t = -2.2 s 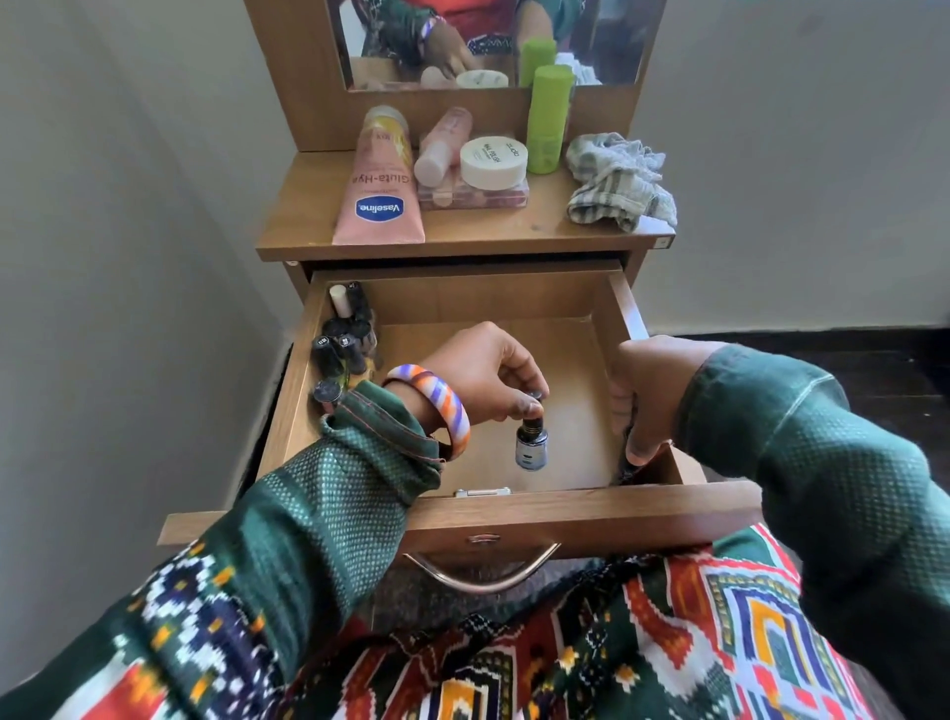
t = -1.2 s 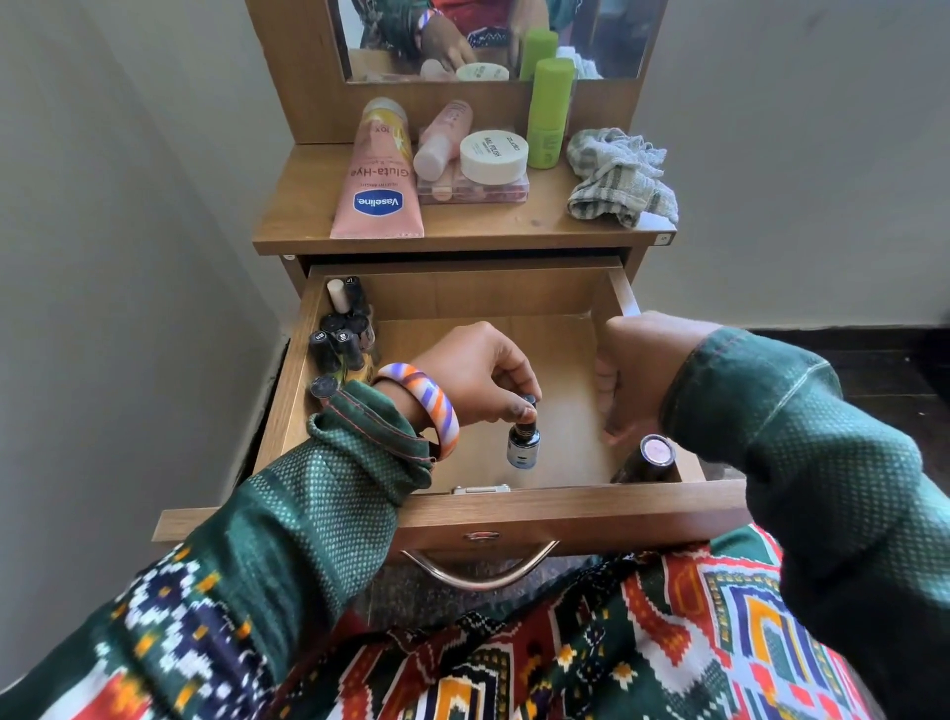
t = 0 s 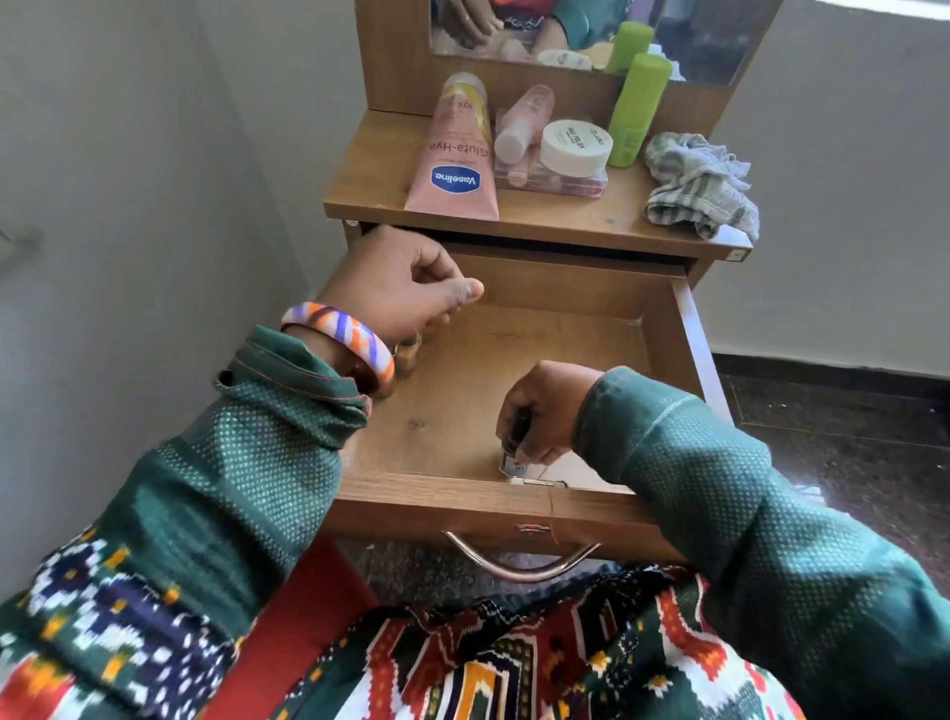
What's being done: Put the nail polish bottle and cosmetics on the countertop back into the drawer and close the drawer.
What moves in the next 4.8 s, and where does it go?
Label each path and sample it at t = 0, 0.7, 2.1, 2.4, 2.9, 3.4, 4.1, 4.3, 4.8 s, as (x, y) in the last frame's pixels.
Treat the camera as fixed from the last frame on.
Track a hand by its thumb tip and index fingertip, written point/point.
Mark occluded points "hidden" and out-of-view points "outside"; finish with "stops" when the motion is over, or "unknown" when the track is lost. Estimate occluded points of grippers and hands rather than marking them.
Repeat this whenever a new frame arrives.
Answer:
small nail polish bottle with black cap: (515, 450) (356, 450) stops
pink Vaseline lotion tube: (457, 151) (457, 151) (419, 123) (425, 153) (548, 271) (488, 363) (452, 371) stops
left hand: (479, 283)/(465, 299) (366, 280)/(355, 291) (372, 184)/(373, 183) (354, 242)/(356, 240) (432, 297)/(437, 300) (381, 293)/(352, 273) (387, 329)/(347, 290) stops
right hand: (516, 464)/(499, 443) (377, 445)/(346, 437) (456, 370)/(444, 367) (466, 214)/(468, 209) (554, 232)/(555, 251) (478, 345)/(497, 341) (458, 367)/(460, 350) (453, 364)/(471, 341) (458, 364)/(474, 345)

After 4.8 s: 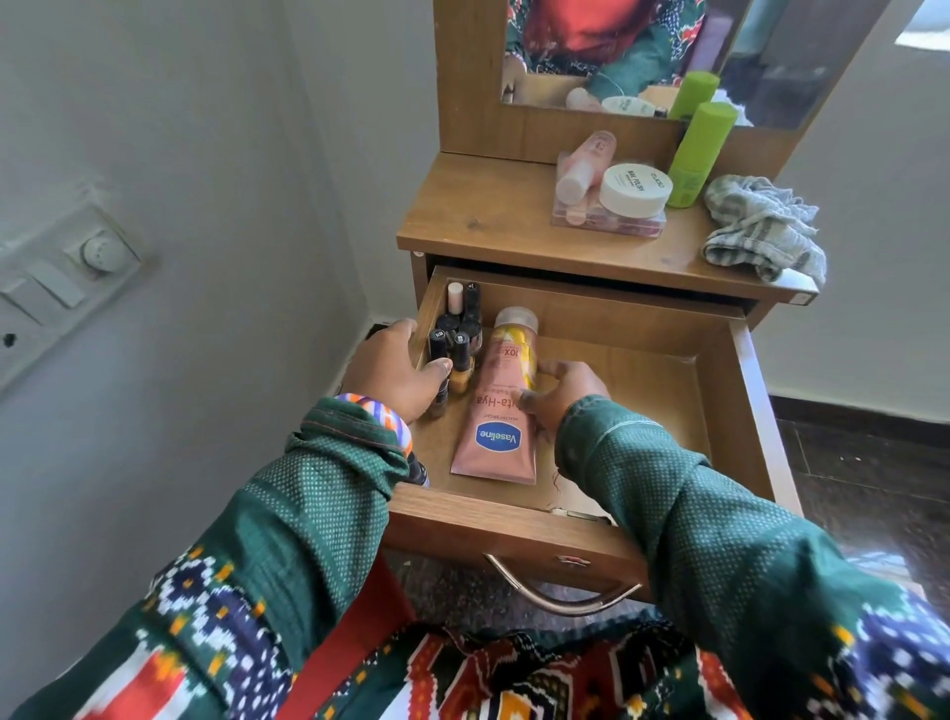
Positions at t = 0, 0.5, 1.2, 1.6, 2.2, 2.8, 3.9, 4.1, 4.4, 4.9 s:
pink Vaseline lotion tube: (503, 401) (523, 400) stops
round white nail polish wipes jar: (635, 190) (635, 190) (619, 186) (655, 290) (683, 456) (687, 485) (689, 472) stops
small pink bottle with pale cap: (585, 166) (585, 166) (585, 166) (585, 166) (585, 166) (585, 166) (585, 166) (585, 166) (590, 166) (572, 285)
left hand: (446, 356)/(412, 317) (439, 340)/(414, 307) (591, 233)/(580, 191) (622, 259)/(629, 280) (656, 442)/(648, 440) (670, 461)/(642, 445) (692, 427)/(655, 372) (613, 224)/(586, 181) (611, 173)/(561, 165) (522, 292)/(531, 280)
right hand: (508, 393)/(525, 375) (536, 341)/(583, 302) (592, 200)/(615, 170) (641, 334)/(622, 212) (707, 404)/(669, 355) (702, 405)/(659, 353) (701, 370)/(666, 337) (708, 288)/(683, 263) (697, 312)/(665, 285) (688, 300)/(700, 235)

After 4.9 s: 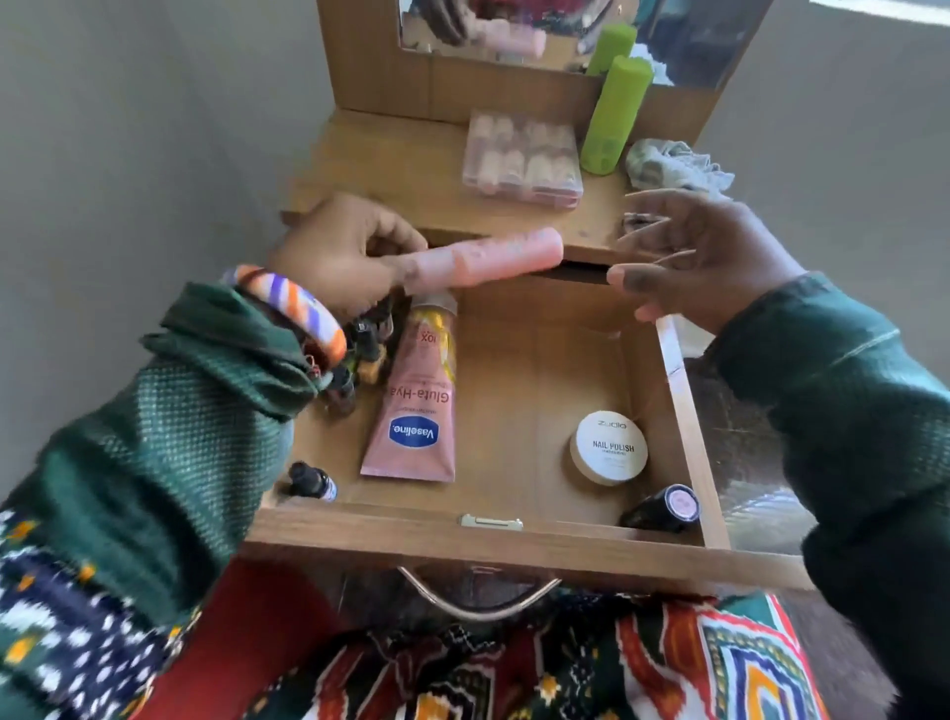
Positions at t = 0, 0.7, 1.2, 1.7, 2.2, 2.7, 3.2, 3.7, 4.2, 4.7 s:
small pink bottle with pale cap: (482, 260) (549, 493) (557, 505) stops
clear plastic case of press-on nails: (522, 160) (522, 160) (522, 160) (526, 168) (561, 282) (522, 363) (513, 367) (512, 371) (521, 376) (521, 376)
tall lime green bottle: (615, 116) (615, 116) (615, 116) (615, 116) (615, 116) (615, 116) (615, 116) (615, 116) (612, 119) (624, 140)
left hand: (428, 268)/(439, 255) (490, 474)/(513, 444) (514, 410)/(513, 377) (493, 160)/(474, 180) (501, 308)/(493, 284) (469, 424)/(444, 374) (471, 425)/(447, 394) (468, 423)/(443, 397) (548, 185)/(542, 153) (553, 208)/(556, 172)
right hand: (603, 273)/(615, 203) (583, 340)/(575, 305) (582, 295)/(583, 259) (577, 188)/(587, 194) (677, 315)/(611, 349) (560, 392)/(564, 405) (571, 404)/(563, 404) (576, 403)/(573, 408) (624, 66)/(626, 24) (633, 127)/(623, 84)

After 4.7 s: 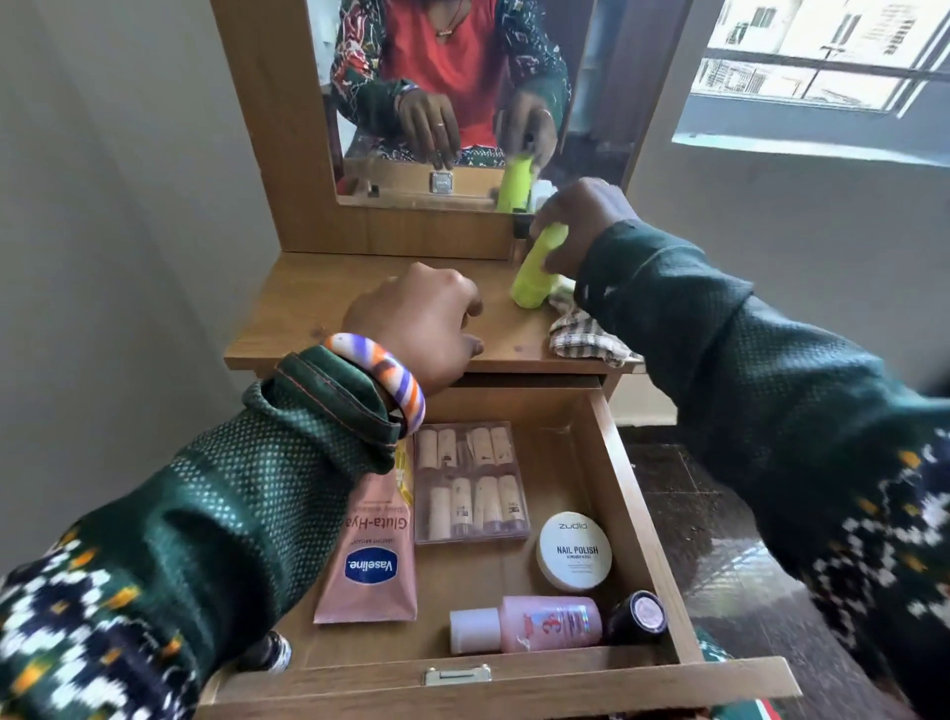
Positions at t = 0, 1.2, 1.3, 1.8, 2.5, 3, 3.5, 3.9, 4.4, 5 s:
tall lime green bottle: (540, 263) (570, 427) stops
peach lip gloss with black cap: (520, 240) (520, 240) (520, 240) (521, 246) (528, 305) (535, 363) (546, 468) (566, 470) (572, 470) (569, 478)
pink lip balm tube with red end: hidden (544, 239) (544, 239) (544, 248) (550, 257) (578, 402) (594, 464) (593, 472) (594, 471) (590, 482)
left hand: (483, 336)/(483, 302) (471, 368)/(482, 343) (465, 346)/(475, 320) (496, 253)/(500, 217) (513, 249)/(510, 253) (522, 342)/(532, 334) (548, 465)/(549, 439) (563, 466)/(566, 441) (572, 470)/(572, 449) (545, 470)/(541, 442)
right hand: (544, 257)/(531, 222) (567, 372)/(556, 357) (551, 317)/(545, 310) (554, 227)/(541, 210) (571, 239)/(543, 234) (585, 375)/(574, 358) (593, 451)/(589, 455) (591, 457)/(583, 450) (594, 465)/(577, 444) (568, 459)/(554, 430)

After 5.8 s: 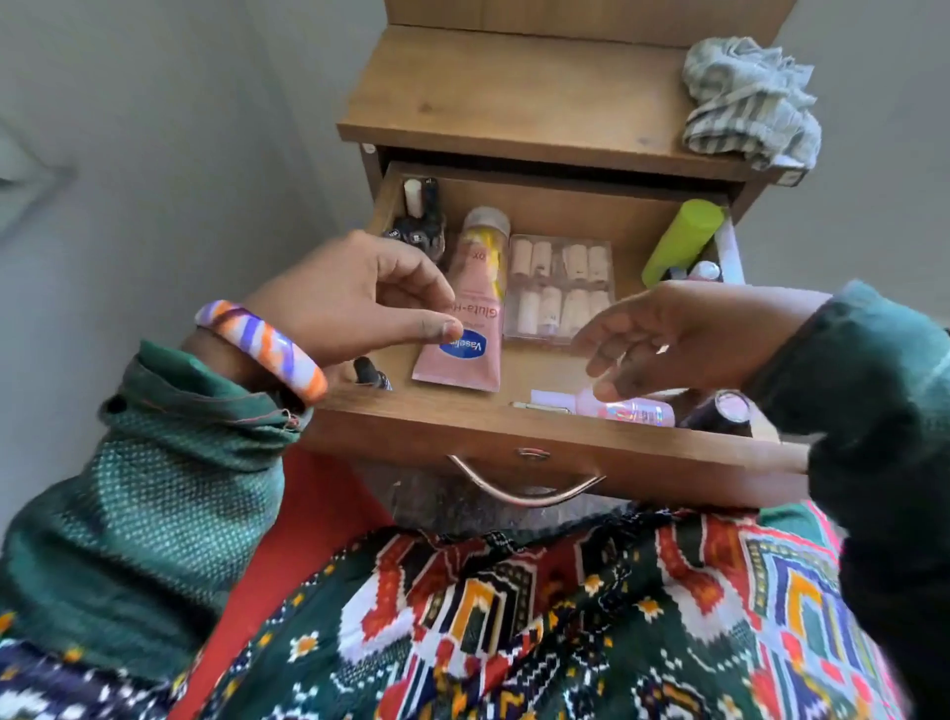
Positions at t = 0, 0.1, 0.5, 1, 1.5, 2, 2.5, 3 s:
wooden drawer with metal handle: (545, 334) (545, 334) (539, 331) (535, 322) (543, 266) (546, 232) (545, 216) (546, 217)
left hand: (467, 333)/(465, 312) (479, 376)/(480, 333) (517, 463)/(521, 414) (513, 444)/(523, 411) (531, 333)/(503, 302) (518, 214)/(481, 76) (511, 192)/(479, 110) (511, 197)/(480, 116)
right hand: (587, 391)/(561, 353) (605, 394)/(585, 363) (603, 481)/(584, 433) (589, 457)/(556, 423) (588, 336)/(575, 308) (628, 208)/(608, 119) (596, 177)/(592, 132) (605, 164)/(599, 120)

